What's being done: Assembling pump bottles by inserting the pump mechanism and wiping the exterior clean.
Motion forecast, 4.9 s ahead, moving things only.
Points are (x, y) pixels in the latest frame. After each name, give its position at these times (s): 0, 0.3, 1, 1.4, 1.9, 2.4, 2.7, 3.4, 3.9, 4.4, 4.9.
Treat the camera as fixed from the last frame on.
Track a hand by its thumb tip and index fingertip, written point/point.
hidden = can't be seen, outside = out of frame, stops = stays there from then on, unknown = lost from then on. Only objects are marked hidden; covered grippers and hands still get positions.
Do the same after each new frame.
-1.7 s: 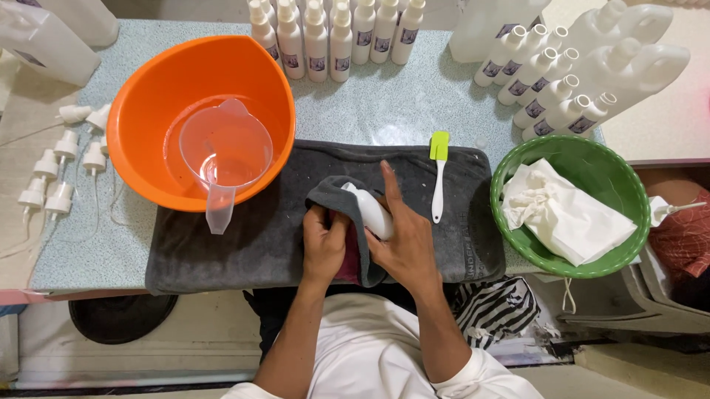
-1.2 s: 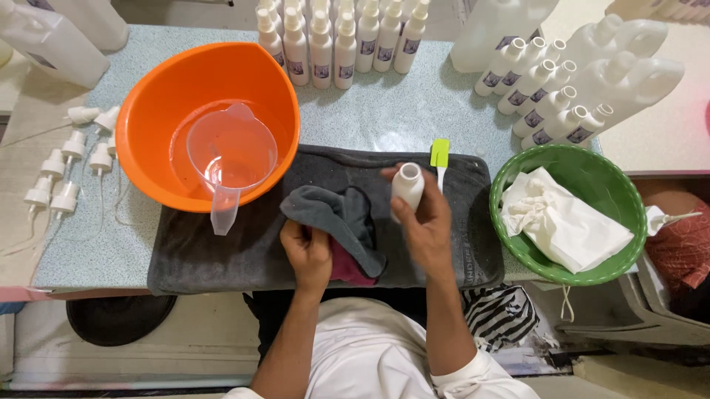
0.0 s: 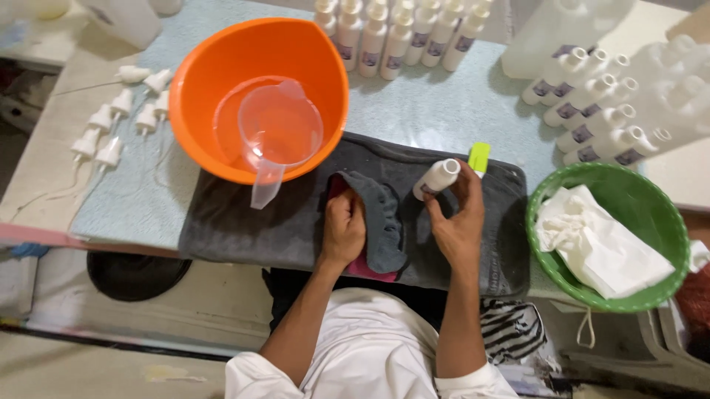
grey and magenta cloth: (375, 225) (371, 226) (355, 229) (354, 228) (354, 227) (355, 228) (358, 232) (381, 240) (394, 239) (397, 242) (382, 231)
white spray pump with dip tube: (158, 81) (158, 81) (158, 81) (158, 81) (158, 74) (147, 59) (111, 26) (356, 217) (430, 217) (435, 209) (423, 189)
left hand: (357, 193)/(362, 215) (355, 193)/(360, 216) (246, 212)/(243, 203) (155, 76)/(134, 56) (151, 85)/(151, 82) (150, 70)/(140, 48) (122, 41)/(90, 9) (344, 236)/(342, 210) (419, 222)/(432, 201) (407, 224)/(420, 194) (358, 196)/(345, 218)
right hand: (423, 196)/(457, 161) (437, 222)/(469, 205) (381, 218)/(371, 211) (377, 221)/(368, 209) (377, 219)/(369, 206) (375, 220)/(368, 207) (388, 222)/(375, 219) (422, 235)/(402, 243) (421, 230)/(410, 230) (446, 218)/(416, 217) (425, 194)/(401, 196)

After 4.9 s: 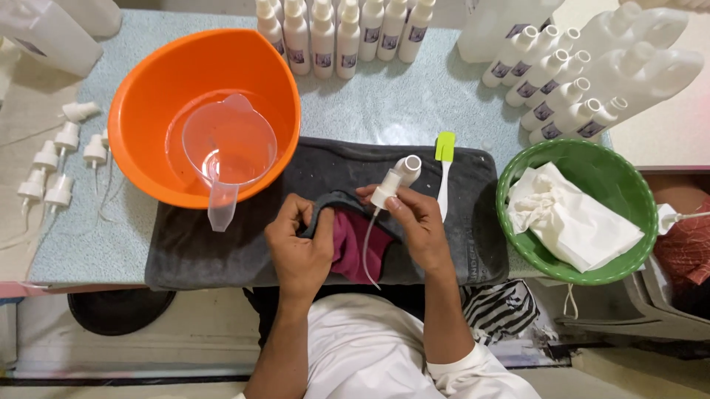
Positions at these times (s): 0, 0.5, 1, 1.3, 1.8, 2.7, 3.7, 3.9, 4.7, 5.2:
grey and magenta cloth: (351, 238) (363, 236) (341, 223) (356, 233) (357, 227) (357, 231) (367, 235) (364, 234) (355, 225) (349, 227)
white spray pump with dip tube: (385, 192) (386, 195) (390, 205) (372, 203) (382, 199) (369, 198) (536, 168) (465, 175) (407, 215) (378, 235)
left hand: (322, 205)/(311, 231) (356, 228)/(348, 212) (326, 220)/(336, 227) (355, 222)/(359, 214) (357, 211)/(362, 206) (345, 216)/(364, 217) (342, 229)/(360, 229) (341, 221)/(353, 219) (357, 206)/(350, 227) (336, 187)/(352, 203)
right hand: (388, 197)/(366, 200) (376, 199)/(366, 195) (379, 214)/(369, 204) (364, 208)/(354, 195) (368, 200)/(341, 190) (346, 200)/(339, 189) (550, 177)/(514, 152) (446, 179)/(442, 161) (366, 244)/(362, 235) (368, 242)/(368, 232)

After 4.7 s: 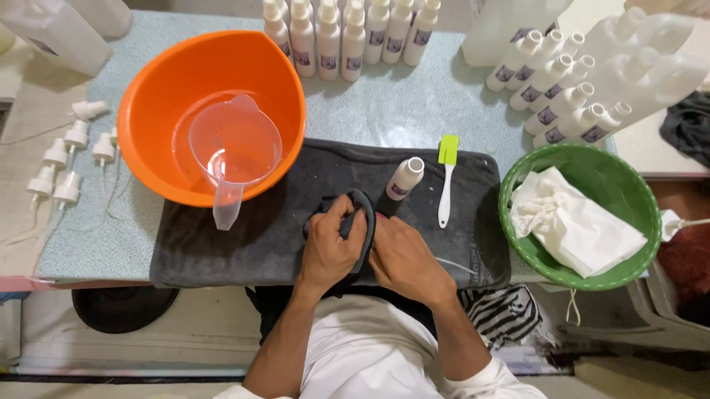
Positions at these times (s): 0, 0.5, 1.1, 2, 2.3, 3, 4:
white spray pump with dip tube: (409, 215) (379, 233) (390, 230) (398, 238) (401, 234) (407, 237) (400, 248)
small clear plastic cap: hidden (363, 222) (367, 218) (369, 221) (376, 219) (380, 219) (370, 221)
left hand: (360, 208)/(353, 229) (340, 189)/(355, 205) (351, 205)/(361, 195) (351, 204)/(371, 211) (354, 208)/(372, 211) (351, 211)/(363, 208) (357, 225)/(366, 221)
right hand: (368, 247)/(365, 238) (371, 244)/(371, 234) (359, 227)/(367, 205) (364, 229)/(363, 212) (367, 225)/(371, 207) (373, 228)/(375, 209) (369, 235)/(366, 213)

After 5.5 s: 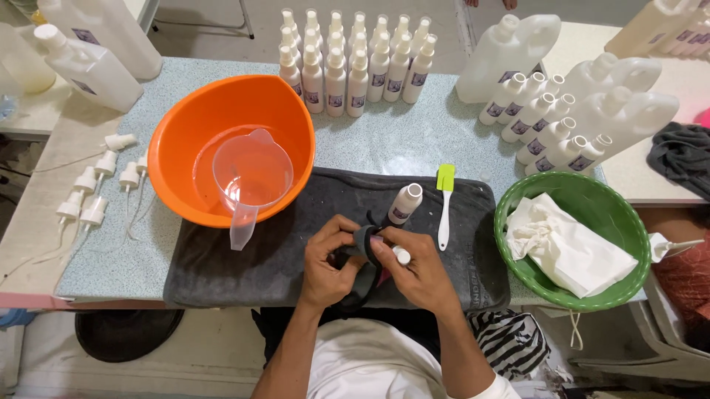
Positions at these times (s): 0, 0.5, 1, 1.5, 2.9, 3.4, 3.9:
grey and magenta cloth: (362, 257) (354, 250) (365, 254) (374, 251) (357, 248) (363, 252) (355, 242)
white spray pump with dip tube: (401, 255) (399, 261) (404, 249) (414, 255) (395, 258) (397, 254) (384, 263)
small clear plastic cap: hidden (373, 244) (382, 239) (389, 234) hidden hidden hidden
left hand: (368, 250)/(367, 253) (366, 257)/(369, 244) (364, 236)/(369, 239) (374, 235)/(376, 234) (364, 234)/(362, 228) (364, 235)/(363, 228) (357, 234)/(350, 212)
right hand: (375, 237)/(378, 262) (369, 247)/(369, 258) (373, 234)/(378, 261) (386, 239)/(380, 239) (370, 246)/(375, 221) (368, 245)/(373, 227) (360, 246)/(364, 218)

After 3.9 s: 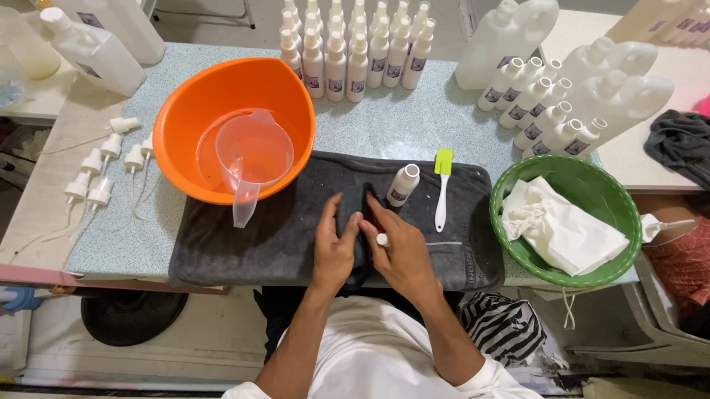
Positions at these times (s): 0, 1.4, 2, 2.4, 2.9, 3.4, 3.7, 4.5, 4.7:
grey and magenta cloth: (355, 222) (351, 231) (351, 230) (357, 235) (343, 238) (357, 237) (356, 239) (347, 231) (347, 234)
white spray pump with dip tube: (383, 239) (389, 237) (390, 236) (392, 242) (422, 228) (425, 224) (429, 233) (372, 228) (374, 226)
small clear plastic cap: hidden (358, 226) (356, 223) (360, 230) (405, 218) (407, 216) (389, 213) stops
left hand: (357, 214)/(351, 193) (339, 204)/(342, 233) (346, 208)/(356, 217) (352, 215)/(355, 220) (311, 212)/(322, 214) (335, 213)/(345, 228) (330, 217)/(341, 232) (354, 236)/(350, 211) (354, 230)/(350, 211)
right hand: (360, 223)/(364, 196) (354, 232)/(354, 219) (353, 231)/(363, 207) (358, 241)/(357, 219) (407, 225)/(411, 210) (408, 225)/(418, 201) (408, 232)/(416, 197) (375, 241)/(369, 176) (371, 243)/(362, 172)

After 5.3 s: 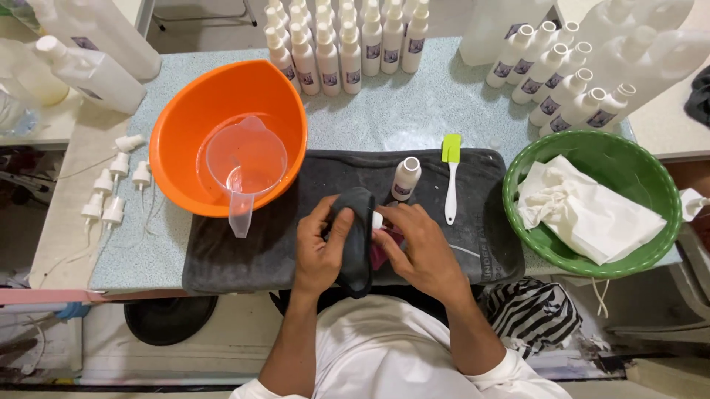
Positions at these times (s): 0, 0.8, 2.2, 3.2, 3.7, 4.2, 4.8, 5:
grey and magenta cloth: (357, 238) (365, 239) (349, 235) (366, 229) (383, 250) (372, 249) (352, 246) (353, 240)
white spray pump with dip tube: (378, 221) (385, 227) (371, 234) (385, 212) (402, 215) (441, 198) (465, 193) (420, 203)
left hand: (346, 206)/(360, 204) (359, 215)/(365, 207) (339, 212)/(356, 215) (359, 218)/(360, 210) (383, 233)/(388, 223) (368, 242)/(366, 248) (313, 221)/(327, 227) (341, 223)/(354, 228)
right hand: (374, 232)/(371, 215) (380, 232)/(373, 223) (370, 241)/(358, 230) (389, 223)/(383, 209) (396, 227)/(392, 201) (441, 210)/(442, 183) (472, 206)/(467, 179) (422, 216)/(424, 191)

